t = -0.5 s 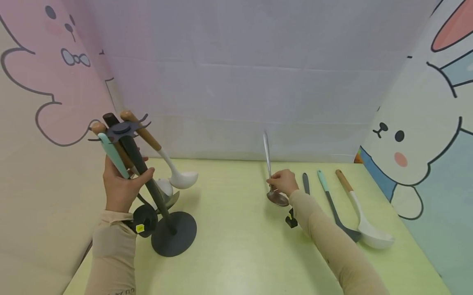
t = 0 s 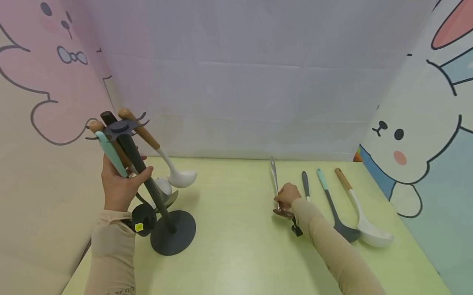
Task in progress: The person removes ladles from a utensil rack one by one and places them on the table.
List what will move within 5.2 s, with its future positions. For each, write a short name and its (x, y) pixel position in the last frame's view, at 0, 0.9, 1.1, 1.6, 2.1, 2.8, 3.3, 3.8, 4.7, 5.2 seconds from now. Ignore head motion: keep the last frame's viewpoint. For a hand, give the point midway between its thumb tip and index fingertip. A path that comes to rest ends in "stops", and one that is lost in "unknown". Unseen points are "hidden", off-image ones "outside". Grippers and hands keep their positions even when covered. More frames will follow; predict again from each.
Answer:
small all-steel ladle: (276, 188) (280, 196) (281, 197) (284, 199) (286, 200) stops
white ladle with wooden handle: (162, 152) (162, 152) (162, 152) (162, 152) (162, 152) (162, 152) (162, 152) (162, 152) (181, 155) (181, 156)
left hand: (138, 155) (139, 155) (139, 155) (138, 155) (138, 156) (128, 153) (129, 153) (137, 152) (150, 152) (151, 153)
right hand: (275, 200) (283, 208) (285, 209) (287, 210) (288, 210) (277, 192) (238, 184) (215, 183) (185, 172) (183, 176)

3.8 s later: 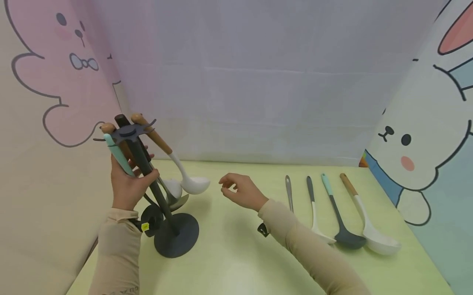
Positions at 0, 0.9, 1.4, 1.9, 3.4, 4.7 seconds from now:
white ladle with wooden handle: (174, 157) (185, 158) (185, 159) (185, 160) (253, 146) (267, 199)
left hand: (142, 155) (155, 155) stops
right hand: (219, 186) (189, 175) (187, 179) (188, 181) (249, 161) (264, 207)

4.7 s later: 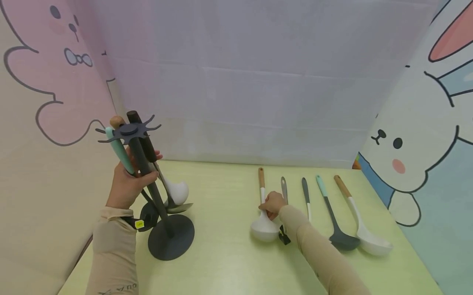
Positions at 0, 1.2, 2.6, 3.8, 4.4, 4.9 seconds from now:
steel ladle with black handle: (156, 165) (156, 165) (156, 165) (156, 165) (162, 168) (164, 170)
left hand: (153, 157) (141, 158) (147, 167) (147, 173) (149, 170) (150, 169)
right hand: (260, 208) (263, 201) (218, 192) (167, 168) (154, 155) (153, 151)

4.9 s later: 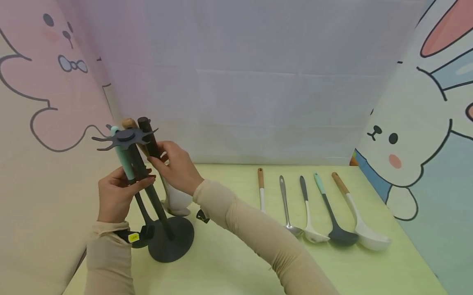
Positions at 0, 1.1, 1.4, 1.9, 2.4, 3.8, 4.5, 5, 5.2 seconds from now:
steel ladle with black handle: (160, 172) (169, 178) (169, 180) (183, 173) (197, 167) (233, 189) (236, 194) (236, 197) (236, 201)
left hand: (147, 172) (134, 152) (143, 153) (149, 154) (149, 154) (147, 156) stops
right hand: (150, 154) (153, 154) (154, 155) (163, 151) (186, 138) (228, 158) (234, 167) (235, 177) (236, 181)

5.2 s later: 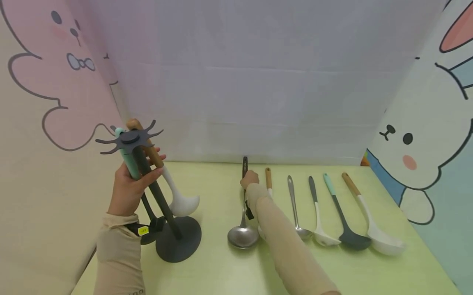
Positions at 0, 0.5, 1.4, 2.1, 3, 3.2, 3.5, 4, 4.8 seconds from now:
large white ladle with wooden handle: (166, 173) (166, 173) (166, 173) (166, 173) (164, 169) (167, 169) (171, 168) (180, 157) (215, 153)
left hand: (156, 157) (157, 157) (147, 159) (149, 173) (152, 177) stops
right hand: (243, 180) (245, 188) (215, 155) (159, 170) (163, 178) (164, 178) (167, 176) (178, 165) (209, 156)

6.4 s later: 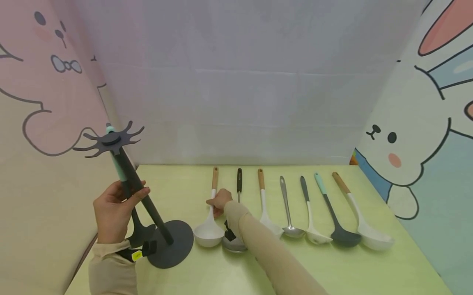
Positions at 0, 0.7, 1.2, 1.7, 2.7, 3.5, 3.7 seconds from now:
large white ladle with wooden handle: (213, 206) (213, 207) (221, 199) stops
black ladle with mint handle: (125, 184) (125, 184) (125, 184) (125, 184) (125, 184) (151, 176) (149, 176)
left hand: (143, 184) (143, 184) (138, 179) (125, 163) (123, 163) (128, 164) (127, 162)
right hand: (208, 204) (209, 205) (208, 188) (172, 198) (137, 182) (130, 175) (138, 176)

